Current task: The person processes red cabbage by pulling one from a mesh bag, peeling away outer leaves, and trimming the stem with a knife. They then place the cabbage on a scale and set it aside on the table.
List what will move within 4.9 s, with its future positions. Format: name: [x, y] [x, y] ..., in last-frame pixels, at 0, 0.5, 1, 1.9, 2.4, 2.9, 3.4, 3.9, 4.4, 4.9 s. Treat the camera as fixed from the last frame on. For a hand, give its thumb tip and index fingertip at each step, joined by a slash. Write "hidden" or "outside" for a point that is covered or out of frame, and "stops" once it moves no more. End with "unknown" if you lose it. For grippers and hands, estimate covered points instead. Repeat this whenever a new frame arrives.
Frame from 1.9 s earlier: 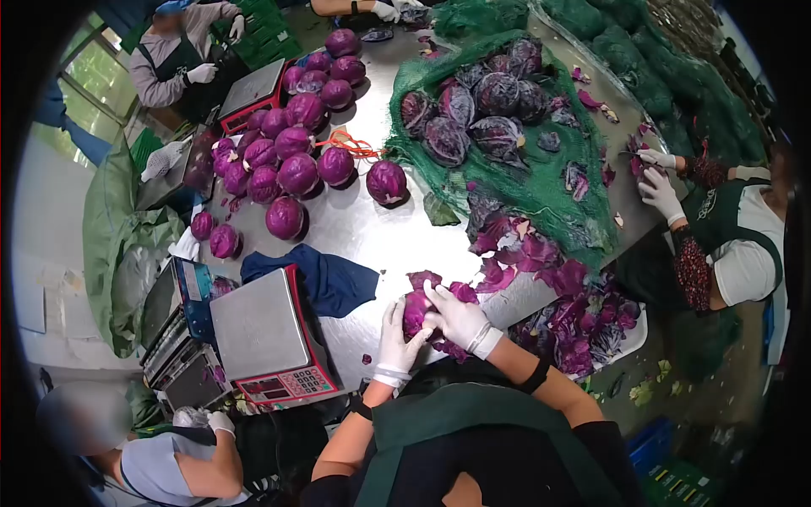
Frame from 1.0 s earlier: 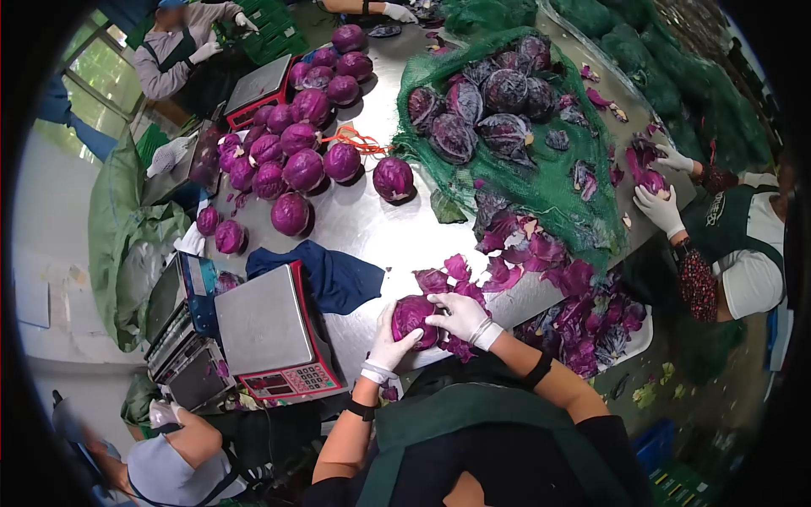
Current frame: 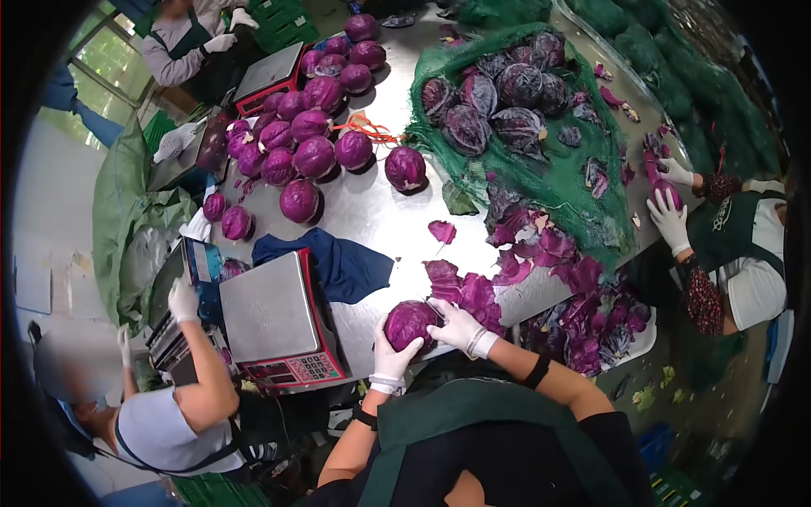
peeled red cabbage: [411, 326] [391, 324] [426, 344] [461, 354] [453, 314] [434, 316] [459, 306] [438, 319] [447, 318] [446, 316]
curved knife with wooden handle: hidden hidden [427, 329] [475, 331] [494, 331] [546, 244] [459, 295] [509, 260] [439, 307] [501, 252]
pile of purple cabbage leaves: [539, 247] [539, 247] [539, 247] [539, 247] [539, 247] [570, 230] [567, 240] stops
left hand: [419, 341]/[385, 315] [361, 329]/[378, 313] [389, 317]/[427, 300] [422, 314]/[480, 317] [466, 349]/[425, 292] [447, 337]/[400, 297] [476, 328]/[438, 285] [441, 351]/[407, 305] [464, 333]/[425, 309] [425, 318]/[425, 301]
right hand: [426, 329]/[430, 301] [492, 299]/[486, 274] [448, 332]/[449, 316] [470, 281]/[474, 279] [486, 297]/[462, 309] [544, 256]/[542, 235] [474, 305]/[475, 284] [517, 270]/[511, 269] [457, 320]/[461, 295] [493, 261]/[485, 264]

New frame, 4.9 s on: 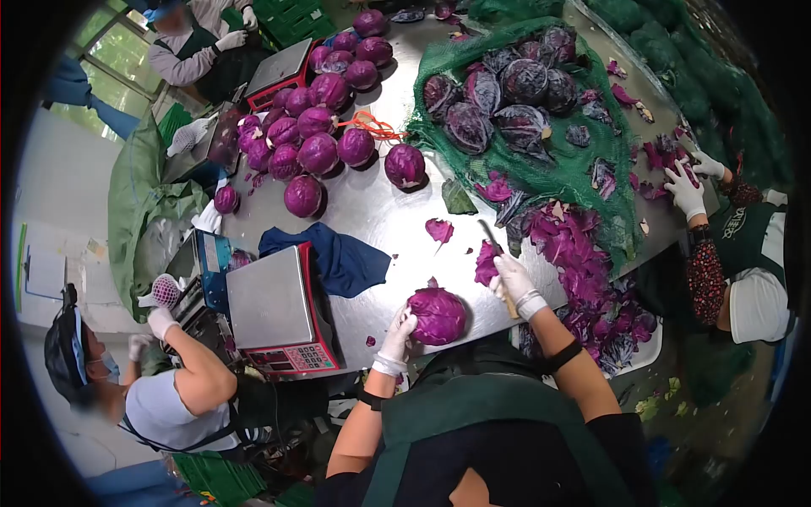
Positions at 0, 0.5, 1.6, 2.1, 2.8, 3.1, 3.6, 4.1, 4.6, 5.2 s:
peeled red cabbage: [436, 316] [440, 310] [405, 293] [393, 311] [404, 320] [408, 328] [414, 332] [425, 342] [435, 351] [428, 316]
curved knife with wooden handle: [497, 253] hidden [441, 279] [487, 251] [494, 233] [447, 314] [427, 311] [438, 320] [472, 298] [470, 293]
left hand: [413, 317]/[418, 299] [417, 316]/[419, 293] [403, 330]/[377, 304] [362, 325]/[381, 300] [378, 342]/[394, 309] [402, 354]/[391, 307] [399, 348]/[402, 308] [417, 362]/[415, 312] [421, 385]/[422, 314] [413, 341]/[400, 293]
right hand: [488, 263]/[481, 265] [465, 262]/[471, 256] [418, 326]/[430, 262] [473, 293]/[460, 261] [467, 258]/[465, 252] [433, 337]/[431, 306] [443, 331]/[448, 314] [451, 344]/[455, 332] [459, 314]/[471, 309] [462, 322]/[449, 291]

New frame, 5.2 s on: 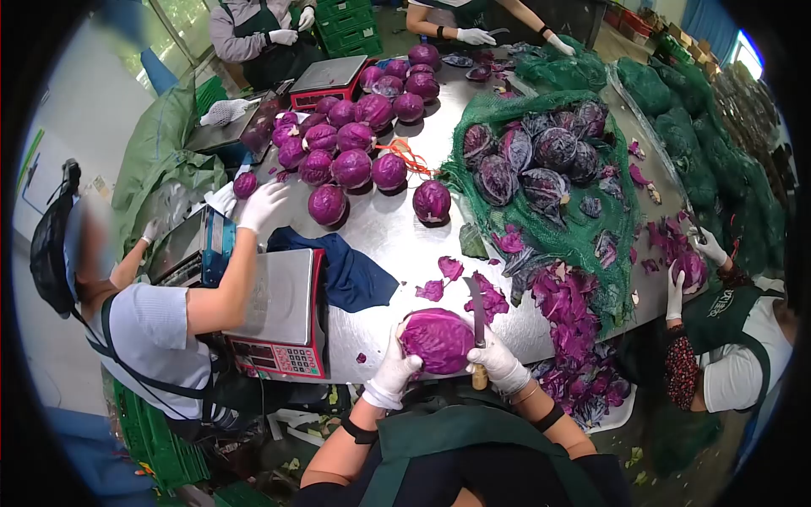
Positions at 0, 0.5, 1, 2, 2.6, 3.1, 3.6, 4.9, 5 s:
peeled red cabbage: [437, 341] [442, 331] [452, 335] [403, 353] [355, 266] [359, 309] [378, 282] [239, 214] [239, 214]
curved knife with wooden handle: [479, 327] [493, 297] [453, 321] hidden [480, 339] [368, 310] [407, 326] [540, 325] [558, 338]
peeled red cabbage: [431, 202] [431, 202] [431, 202] [431, 202] [431, 202] [431, 202] [431, 202] [362, 177] [347, 180]
peeled red cabbage: [351, 169] [351, 169] [351, 169] [351, 169] [351, 169] [351, 169] [351, 169] [334, 170] [318, 174]
left hand: [424, 360]/[413, 315] [455, 354]/[426, 306] [466, 351]/[439, 313] [386, 330]/[413, 325] [327, 262]/[359, 248] [333, 298]/[362, 288] [337, 279]/[367, 275] [369, 199]/[373, 169] [355, 200]/[352, 170]
right hand: [470, 351]/[457, 323] [478, 306]/[476, 306] [463, 332]/[471, 309] [495, 339]/[489, 318] [471, 349]/[463, 343] [345, 334]/[355, 312] [382, 339]/[377, 338] [537, 351]/[549, 322] [557, 356]/[567, 331]

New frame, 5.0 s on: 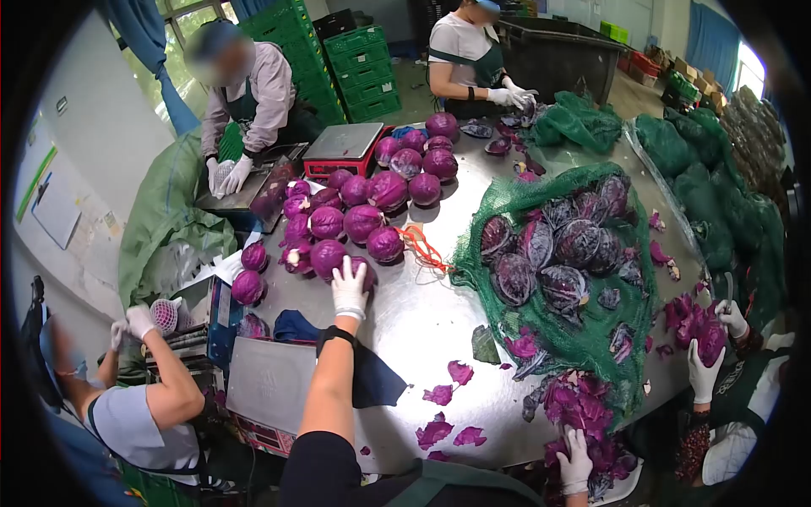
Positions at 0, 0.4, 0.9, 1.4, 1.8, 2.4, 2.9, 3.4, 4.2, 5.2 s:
curved knife with wooden handle: [564, 437] [528, 432] [519, 410] [518, 413] [495, 413] [432, 412] [561, 460] [594, 317] [468, 397] hidden
large peeled red cabbage: [364, 223] [364, 223] [355, 229] [345, 261] [364, 346] [335, 380] [282, 292] [241, 400] stops
dark red cabbage: [563, 288] [563, 288] [563, 288] [563, 288] [563, 288] [563, 288] [563, 288] [563, 288] [413, 395] [422, 423]
peeled red cabbage: [357, 273] [315, 286] stops
peeled red cabbage: [328, 259] [292, 261] stops
left hand: [365, 294]/[363, 263] [359, 246]/[344, 217] [371, 233]/[351, 212] [322, 250]/[329, 249] [337, 341]/[350, 328] [300, 364]/[348, 359] [261, 293]/[281, 292] [502, 406]/[502, 389] [404, 416]/[396, 385] [421, 435]/[409, 414]
right hand: [561, 453]/[573, 432] [537, 445]/[533, 422] [524, 423]/[521, 405] [509, 423]/[504, 416] [392, 391]/[397, 370] [413, 425]/[419, 429] [548, 476]/[548, 467] [584, 302]/[591, 299] [457, 397]/[446, 385] [447, 453]/[449, 446]

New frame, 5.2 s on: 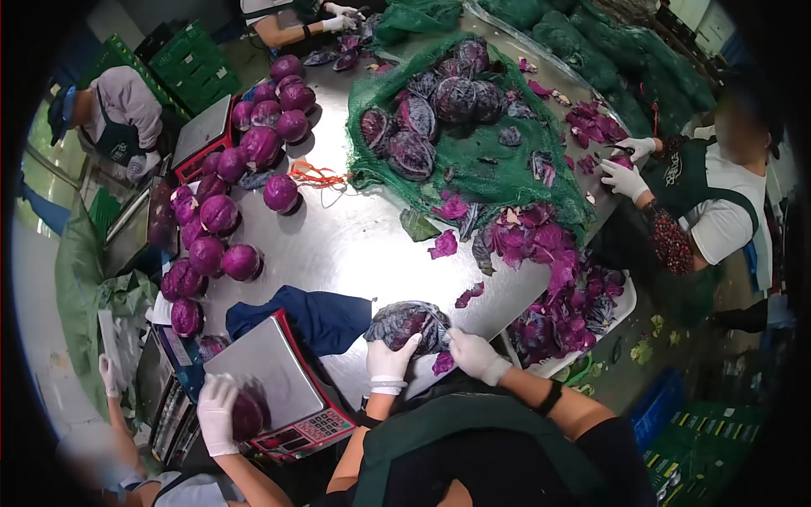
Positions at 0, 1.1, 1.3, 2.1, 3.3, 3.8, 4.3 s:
curved knife with wooden handle: hidden hidden hidden hidden [457, 304] [468, 286] [467, 295]
dark red cabbage: [408, 327] [410, 318] [398, 334] [435, 313] [426, 322] [451, 309] [469, 317]
grayish outer cabbage leaf: [416, 319] [418, 305] [519, 275] [599, 303] stops
left hand: [414, 336]/[390, 324] [420, 347]/[402, 317] [402, 344]/[375, 317] [433, 317]/[410, 291] [431, 350]/[410, 308] [469, 327]/[427, 289] [479, 342]/[458, 289]
right hand: [448, 338]/[445, 332] [461, 325]/[460, 312] [534, 318]/[533, 313] [455, 280]/[458, 285] [451, 319]/[455, 317] [476, 296]/[471, 286] [477, 309]/[477, 293]

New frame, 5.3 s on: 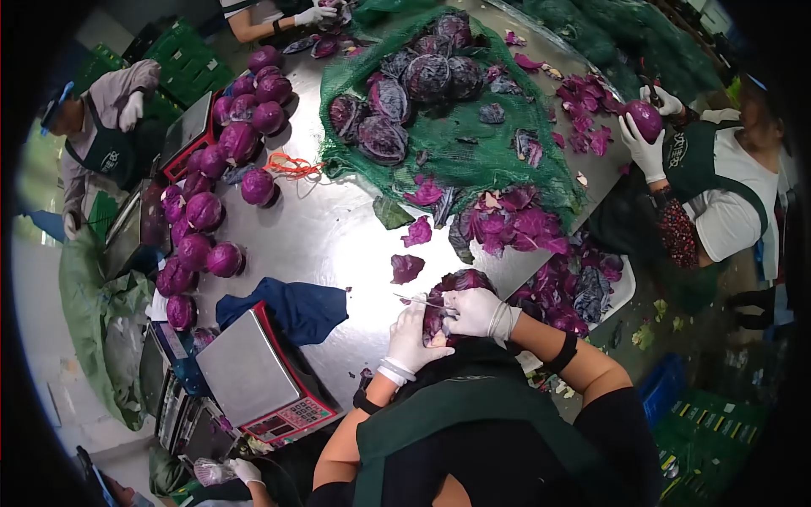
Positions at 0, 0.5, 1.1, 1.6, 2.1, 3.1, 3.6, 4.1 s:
curved knife with wooden handle: [433, 305] [454, 294] [444, 299] [467, 269] [444, 266] [394, 260] [396, 276] [397, 293]
dark red cabbage: [440, 319] [441, 314] [431, 309] [425, 319] [441, 317] [365, 317] [380, 306] [395, 298]
left hand: [447, 350]/[418, 295] [452, 337]/[423, 283] [450, 331]/[410, 285] [425, 341]/[406, 296] [445, 342]/[425, 294] [374, 323]/[375, 297] [340, 313]/[379, 299] [412, 318]/[372, 285]
right hand: [446, 319]/[452, 309] [456, 298]/[460, 295] [447, 311]/[456, 300] [472, 276]/[477, 268] [474, 292]/[480, 287] [416, 287]/[414, 252] [471, 293]/[468, 268] [413, 303]/[415, 273]

